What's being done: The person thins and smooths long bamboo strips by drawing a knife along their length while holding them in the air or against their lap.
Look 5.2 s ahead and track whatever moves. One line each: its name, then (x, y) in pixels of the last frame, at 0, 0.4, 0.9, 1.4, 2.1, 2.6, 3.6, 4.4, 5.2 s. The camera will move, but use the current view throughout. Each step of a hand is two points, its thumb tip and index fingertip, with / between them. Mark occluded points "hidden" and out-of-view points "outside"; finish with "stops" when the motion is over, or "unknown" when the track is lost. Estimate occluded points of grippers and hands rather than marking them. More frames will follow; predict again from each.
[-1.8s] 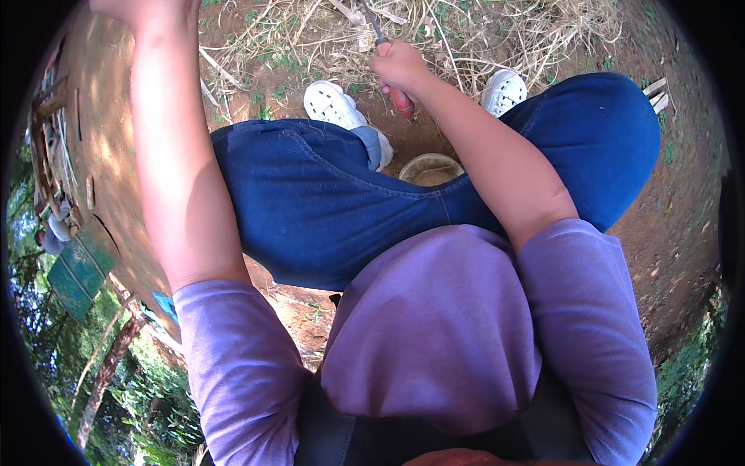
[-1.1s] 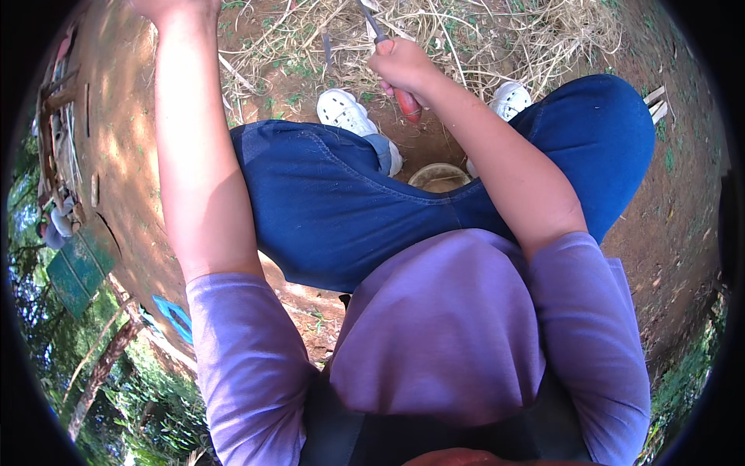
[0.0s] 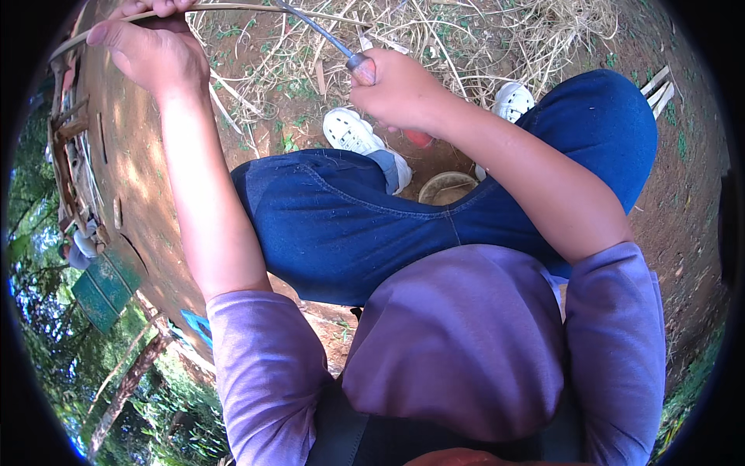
red-handled knife: (353, 59) (358, 64) (357, 67) (357, 59) (374, 61) (373, 57) (395, 66) (404, 60) (400, 65)
long bamboo strip: (192, 7) outside (141, 9) (136, 11) (135, 19) (126, 21) hidden hidden hidden
left hand: (79, 60)/(136, 9) (74, 53)/(134, 7) (76, 55)/(131, 10) (75, 57)/(133, 11) (72, 64)/(126, 21) unknown
right hand: (358, 93)/(362, 84) (360, 90)/(364, 81) (357, 93)/(362, 86) (361, 89)/(369, 86) (379, 86)/(385, 83) (367, 88)/(371, 89) (399, 89)/(404, 90) (405, 85)/(413, 90) (400, 87)/(405, 92)

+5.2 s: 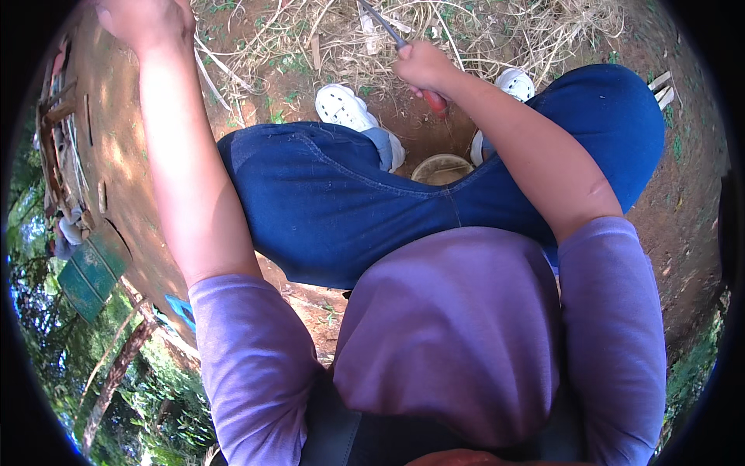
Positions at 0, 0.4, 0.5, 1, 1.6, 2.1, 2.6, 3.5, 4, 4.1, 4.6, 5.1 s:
red-handled knife: (402, 43) (370, 30) (393, 35) (387, 33) (416, 46) (391, 37) (386, 37) (363, 42) (403, 44) (394, 40) (383, 36) (383, 38)
right hand: (400, 65)/(405, 70) (372, 53)/(380, 56) (383, 56)/(392, 58) (390, 57)/(394, 59) (406, 63)/(409, 66) (390, 63)/(395, 65) (390, 62)/(394, 66) (371, 63)/(373, 65) (392, 62)/(394, 64) (390, 61)/(394, 64) (381, 52)/(383, 57) (378, 56)/(382, 59)

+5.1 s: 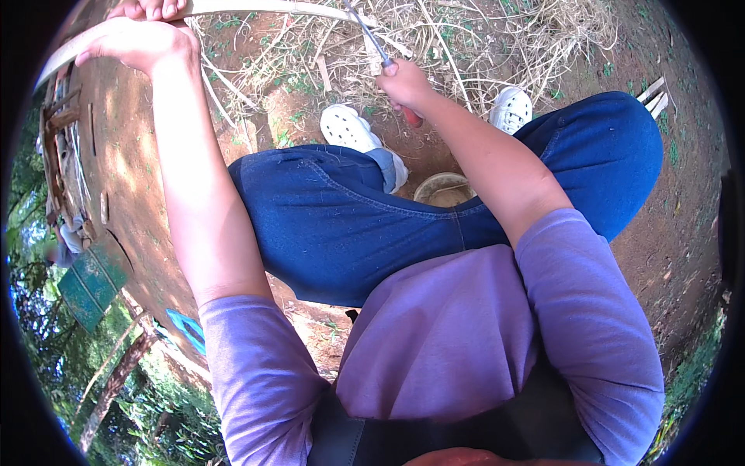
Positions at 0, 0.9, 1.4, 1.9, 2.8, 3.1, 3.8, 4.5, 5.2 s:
red-handled knife: (387, 62) (410, 72) (409, 39) (412, 11) (404, 42) (380, 41) (377, 38) (399, 33) (448, 54)
long bamboo strip: (189, 7) (186, 15) (187, 22) (168, 34) (186, 8) (306, 10) hidden hidden (342, 19)
left hand: (72, 86)/(140, 17) (74, 79)/(138, 11) (80, 95)/(130, 28) (91, 82)/(129, 44) (92, 53)/(127, 27) (95, 15)/outside (95, 22)/(138, 5) unknown
right hand: (382, 80)/(386, 83) (401, 82)/(402, 86) (399, 60)/(403, 65) (406, 8)/(417, 14) (386, 68)/(393, 51) (370, 62)/(374, 42) (375, 59)/(378, 43) (400, 53)/(405, 42) (437, 64)/(454, 67)

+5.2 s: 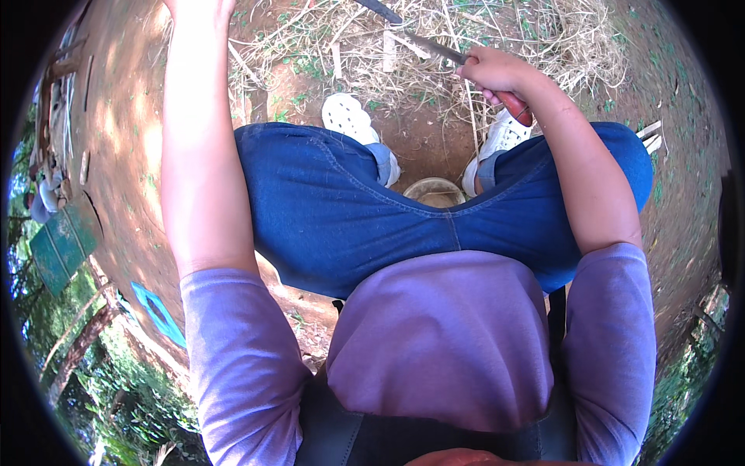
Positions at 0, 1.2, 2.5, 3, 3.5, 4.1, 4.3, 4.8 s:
red-handled knife: (463, 59) (415, 33) (424, 46) (420, 41) (426, 56) (400, 42) (426, 61) (380, 26)
long bamboo strip: (372, 6) outside (394, 7) (393, 9) outside outside outside outside
right hand: (451, 68)/(466, 73) (399, 41)/(398, 26) (415, 63)/(421, 59) (409, 59)/(416, 55) (418, 69)/(424, 65) (396, 61)/(401, 52) (410, 68)/(417, 65) (372, 48)/(378, 46)

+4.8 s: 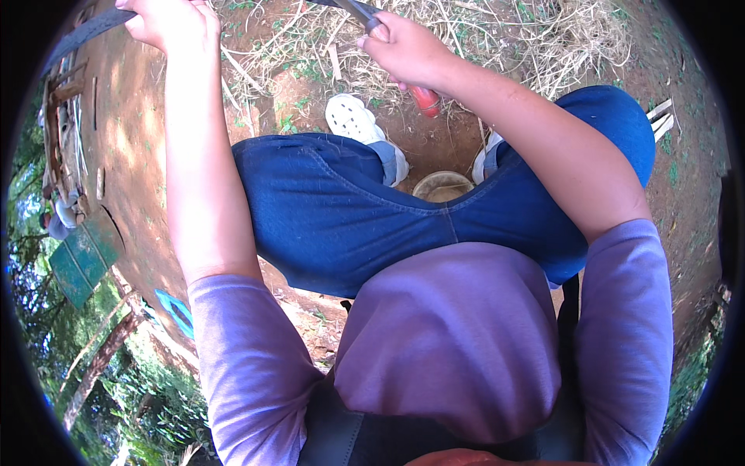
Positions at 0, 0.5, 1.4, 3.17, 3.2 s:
red-handled knife: (371, 23) (405, 44) (401, 36) (436, 34) (436, 33)
long bamboo strip: (198, 1) outside (346, 2) (375, 3) (375, 1)
right hand: (364, 47)/(372, 44) (393, 58)/(400, 55) (399, 56)/(409, 52) (425, 51)/(428, 37) (423, 50)/(426, 36)

